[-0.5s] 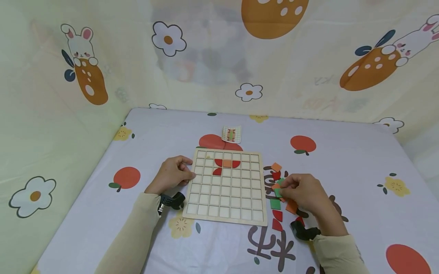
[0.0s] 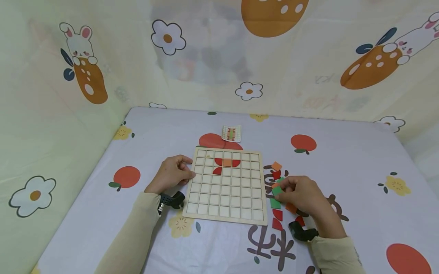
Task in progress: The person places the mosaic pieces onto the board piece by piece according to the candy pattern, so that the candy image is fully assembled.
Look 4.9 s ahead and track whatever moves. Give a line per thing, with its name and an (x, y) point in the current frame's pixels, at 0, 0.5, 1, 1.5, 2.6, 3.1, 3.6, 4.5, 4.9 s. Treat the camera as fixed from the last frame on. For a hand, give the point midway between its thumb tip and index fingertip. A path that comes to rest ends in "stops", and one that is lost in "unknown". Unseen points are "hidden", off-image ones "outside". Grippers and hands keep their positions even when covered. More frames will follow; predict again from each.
green square tile: (277, 191) (274, 183) (272, 179) (262, 176) (236, 172) (229, 171) stops
right hand: (282, 191) (281, 182) (275, 177) (267, 175) (244, 173) (237, 171) stops

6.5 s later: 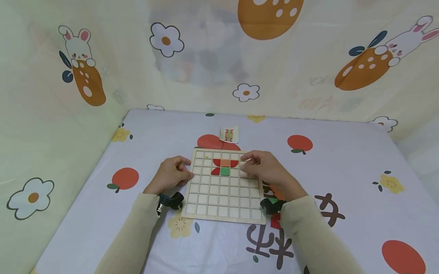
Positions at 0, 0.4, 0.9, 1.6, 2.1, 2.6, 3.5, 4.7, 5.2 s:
red quarter-circle tile: (274, 174) (274, 174) (271, 175) (268, 167) (255, 166) (245, 168) (235, 172) stops
right hand: (248, 163) (280, 168) (278, 175) (272, 165) (259, 165) (248, 167) (244, 170) (259, 163) (280, 169)

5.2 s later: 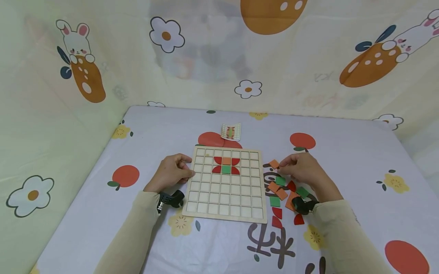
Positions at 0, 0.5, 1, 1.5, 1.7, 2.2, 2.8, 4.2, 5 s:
orange square tile: (274, 164) (273, 163) (268, 163) (268, 162) (269, 162) (265, 162) (239, 170) (217, 177) (216, 177)
right hand: (283, 167) (281, 165) (276, 161) (273, 160) (274, 162) (270, 163) (246, 171) (225, 179) (224, 178)

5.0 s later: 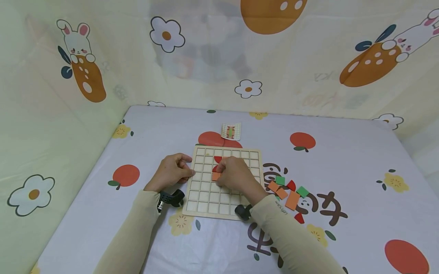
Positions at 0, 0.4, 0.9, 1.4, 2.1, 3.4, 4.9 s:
green square tile: (280, 180) (280, 180) (280, 180) (280, 180) (280, 180) (272, 173) (234, 176)
right hand: (224, 178) (224, 178) (225, 177) (259, 172) (286, 180) (277, 172) (242, 177)

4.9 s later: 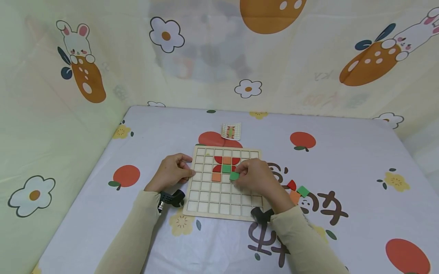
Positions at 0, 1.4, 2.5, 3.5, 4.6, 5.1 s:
orange square tile: (273, 186) (273, 186) (273, 186) (272, 186) (268, 179) (269, 176)
right hand: (242, 177) (234, 178) (235, 178) (277, 187) (273, 178) (272, 176)

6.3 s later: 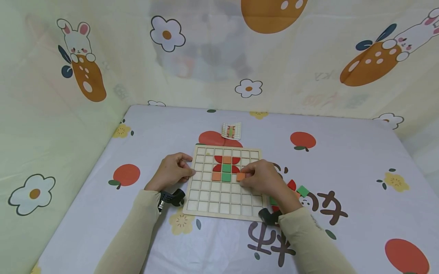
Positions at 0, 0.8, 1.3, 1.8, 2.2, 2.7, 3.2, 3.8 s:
orange square tile: (283, 194) (283, 194) (283, 194) (283, 194) (283, 194) (283, 194) (282, 193) (275, 188)
right hand: (248, 177) (243, 176) (243, 177) (243, 178) (254, 173) (284, 186) (287, 193) (279, 184)

